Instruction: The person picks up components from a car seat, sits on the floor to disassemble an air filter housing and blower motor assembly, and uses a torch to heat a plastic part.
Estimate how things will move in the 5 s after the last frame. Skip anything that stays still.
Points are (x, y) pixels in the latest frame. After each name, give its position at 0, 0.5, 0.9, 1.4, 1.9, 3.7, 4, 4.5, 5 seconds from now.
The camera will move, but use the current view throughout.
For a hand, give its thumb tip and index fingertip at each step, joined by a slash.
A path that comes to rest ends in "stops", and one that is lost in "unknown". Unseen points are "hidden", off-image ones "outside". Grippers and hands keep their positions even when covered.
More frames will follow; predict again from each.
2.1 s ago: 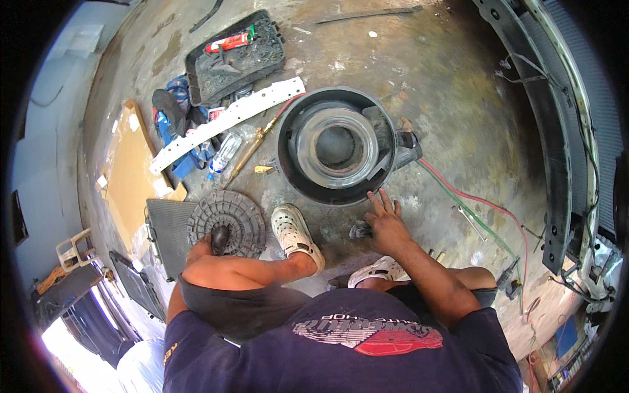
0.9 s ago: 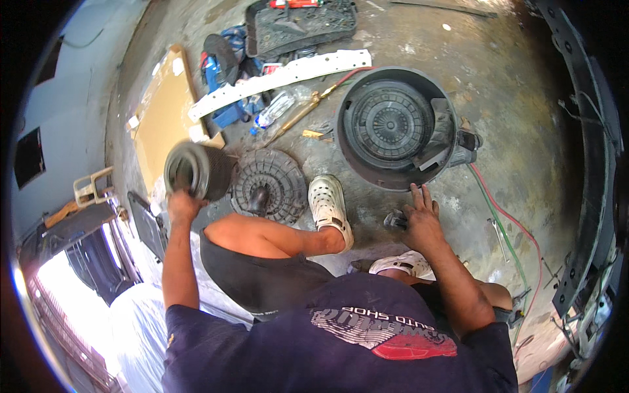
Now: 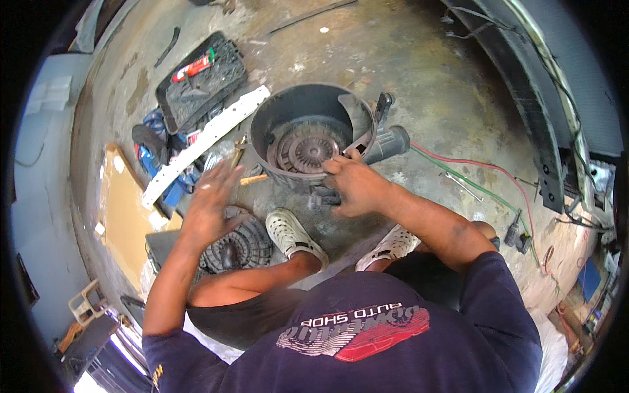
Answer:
round black air filter housing: (314, 136) (350, 190) (328, 170) (321, 167) (318, 153) (323, 168) stops
ribbed black plastic bracket piece: (323, 198) (398, 117) (405, 188) hidden hidden (494, 202) (506, 156) (362, 195) (366, 170)
small plastic mount with round bushing: hidden hidden hidden hidden hidden (483, 197) (482, 160) (343, 210) (311, 202)
left hand: (243, 214)/(239, 167) (303, 126)/(298, 137) (276, 120)/(285, 134) (267, 135)/(272, 134) (262, 126)/(262, 135) (225, 187)/(214, 169) (294, 180)/(283, 153) (342, 221)/(338, 202) (260, 204)/(248, 199)
right hand: (339, 212)/(337, 189) (393, 135)/(387, 134) (408, 202)/(414, 183) (360, 198)/(364, 185) (362, 187)/(365, 170) (487, 201)/(486, 194) (498, 166)/(488, 148) (355, 221)/(350, 204) (356, 193)/(351, 175)

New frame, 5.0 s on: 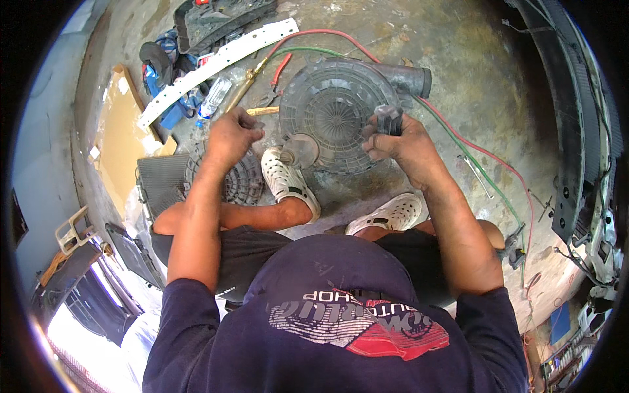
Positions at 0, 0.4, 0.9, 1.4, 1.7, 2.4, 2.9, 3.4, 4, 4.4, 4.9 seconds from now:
round black air filter housing: (339, 115) (342, 116) (345, 114) (352, 116) (355, 107) (336, 114) (337, 80) (329, 73) (380, 54) (367, 21) (363, 20)
ribbed black plastic bracket piece: (389, 121) (420, 96) (443, 94) (471, 87) (387, 124) (422, 92) (477, 82) (451, 96) (441, 120) (429, 98) (415, 86)
small plastic mount with round bushing: (319, 141) (294, 130) (269, 119) (285, 124) (323, 148) (278, 107) (253, 86) hidden hidden hidden hidden
left hand: (261, 133)/(250, 126) (285, 162)/(270, 150) (283, 129)/(270, 114) (299, 128)/(296, 122) (338, 157)/(330, 135) (302, 176)/(288, 141) (265, 91)/(256, 73) (260, 42)/(244, 49) (372, 76)/(408, 47) (337, 29)/(385, 20) (342, 33)/(389, 16)
right hand: (373, 143)/(372, 122) (402, 109)/(402, 97) (423, 104)/(422, 94) (452, 90)/(451, 85) (382, 148)/(374, 127) (410, 103)/(405, 89) (456, 78)/(458, 80) (434, 98)/(431, 98) (426, 121)/(425, 122) (414, 95)/(416, 93) (402, 86)/(409, 80)

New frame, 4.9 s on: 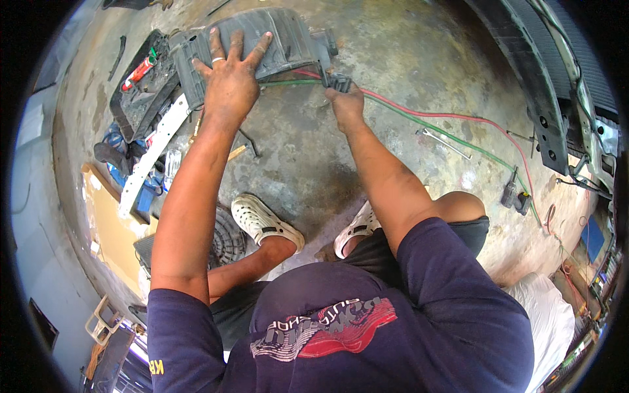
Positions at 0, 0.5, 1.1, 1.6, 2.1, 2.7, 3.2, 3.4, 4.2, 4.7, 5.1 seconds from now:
round black air filter housing: (251, 51) (247, 87) (254, 104) (251, 115) (244, 116) (248, 120) (255, 129) stops
ribbed black plastic bracket piece: (339, 84) (365, 83) (318, 81) (292, 59) (289, 62) (282, 160) (310, 186) (308, 190) (284, 190) (289, 190) (281, 191)
small plastic mount with round bushing: hidden hidden hidden hidden (197, 153) (216, 155) (238, 185) (232, 184) (285, 213) (288, 215) (291, 216)
left hand: (236, 75)/(269, 35) (259, 136)/(284, 99) (261, 185)/(245, 161) (221, 148)/(204, 147) (218, 141)/(200, 142) (239, 143)/(218, 145) (255, 178)/(237, 167) (254, 186)/(231, 180) (274, 192)/(287, 187) (295, 195)/(287, 192) (290, 193)/(273, 189)
right hand: (326, 90)/(331, 81) (351, 90)/(350, 88) (308, 96)/(310, 78) (282, 79)/(278, 61) (278, 84)/(286, 56) (281, 165)/(288, 153) (307, 190)/(309, 183) (308, 192)/(310, 187) (291, 186)/(290, 199) (299, 194)/(290, 205) (290, 206)/(286, 207)

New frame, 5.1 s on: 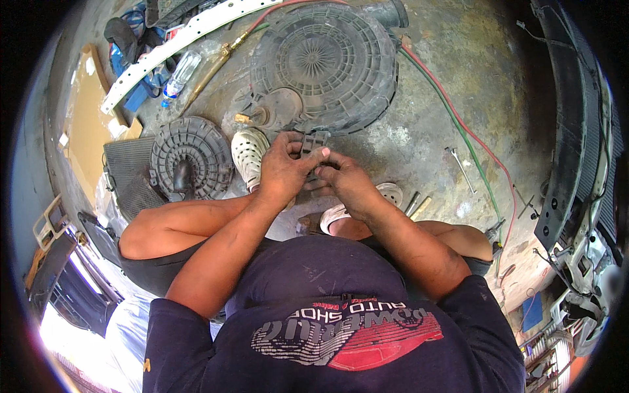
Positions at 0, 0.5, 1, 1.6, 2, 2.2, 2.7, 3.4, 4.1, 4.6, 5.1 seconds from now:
ribbed black plastic bracket piece: (313, 144) (314, 143) (314, 140) (317, 144) (319, 148) (319, 149) (320, 147) (317, 141) (313, 137) (313, 135) (277, 136)
left hand: (326, 151)/(302, 138) (318, 149)/(299, 135) (314, 146)/(304, 157) (319, 152)/(306, 163) (322, 156)/(306, 166) (321, 158)/(306, 166) (322, 157)/(310, 165) (320, 144)/(320, 157) (319, 140)/(309, 137) (319, 136)/(314, 139) (249, 99)/(238, 104)
right hand: (318, 165)/(308, 164) (322, 166)/(322, 165) (320, 161)/(320, 166) (323, 161)/(328, 170) (326, 163)/(331, 169) (327, 163)/(333, 169) (326, 163)/(331, 167) (324, 154)/(333, 156) (323, 158)/(336, 125) (323, 150)/(331, 122) (409, 60)/(428, 59)

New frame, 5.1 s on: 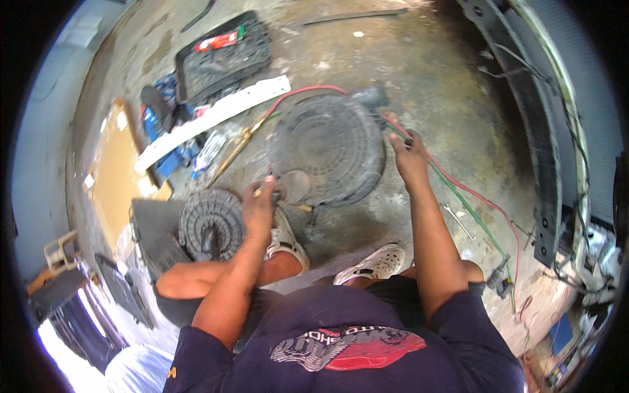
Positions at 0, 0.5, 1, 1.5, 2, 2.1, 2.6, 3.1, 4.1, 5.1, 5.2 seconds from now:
round black air filter housing: (327, 149) (329, 157) (365, 78) (398, 63) (403, 71) (389, 75) (364, 129) (289, 59) (357, 105) (363, 115) (363, 115)
ribbed black plastic bracket piece: (293, 210) (266, 211) (242, 157) hidden hidden hidden hidden hidden hidden hidden hidden
brass gas torch with hoses: (233, 154) (233, 154) (233, 154) (244, 145) (239, 195) (244, 227) (273, 239) (345, 41) (390, 161) (421, 272) (410, 251)
left hand: (270, 180)/(261, 183) (260, 184)/(266, 194) (241, 130)/(240, 119) (243, 156)/(238, 150) (233, 202)/(234, 189) (237, 227)/(241, 214) (259, 237)/(268, 221) (365, 145)/(391, 117) (312, 128)/(297, 102) (268, 53)/(267, 53) (219, 26)/(221, 21)
right hand: (392, 136)/(409, 131) (373, 96)/(387, 97) (452, 59)/(442, 77) (472, 69)/(471, 75) (470, 80)/(466, 84) (460, 79)/(456, 83) (435, 111)/(448, 109) (397, 259)/(384, 149) (379, 226)/(387, 218) (371, 304)/(386, 301) (364, 284)/(376, 280)

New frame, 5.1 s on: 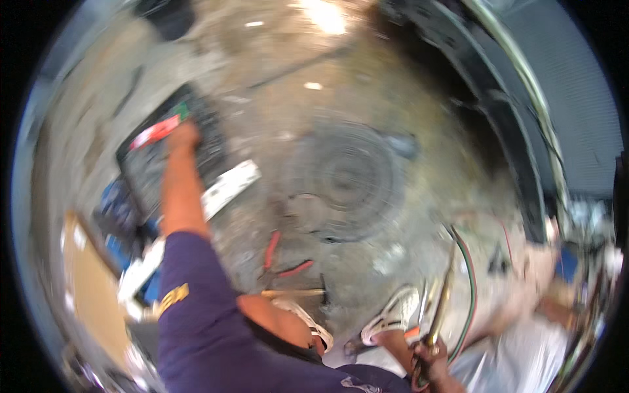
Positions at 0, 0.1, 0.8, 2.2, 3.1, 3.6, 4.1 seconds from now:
brass gas torch with hoses: (441, 303) (424, 291) (504, 284) (394, 277) (406, 270) (393, 277) (398, 281)
green lighter: (183, 112) (183, 112) (113, 121) hidden (343, 212) (337, 235) (338, 223)
left hand: (187, 128)/(185, 127) (123, 113)/(124, 104) (101, 113)/(104, 104) (332, 136)/(306, 136) (323, 214)/(326, 187) (310, 228)/(332, 209) (314, 220)/(337, 208)
right hand: (415, 347)/(423, 336) (402, 336)/(407, 326) (462, 341)/(470, 327) (397, 332)/(396, 314) (404, 324)/(405, 312) (399, 330)/(399, 318) (401, 333)/(402, 319)

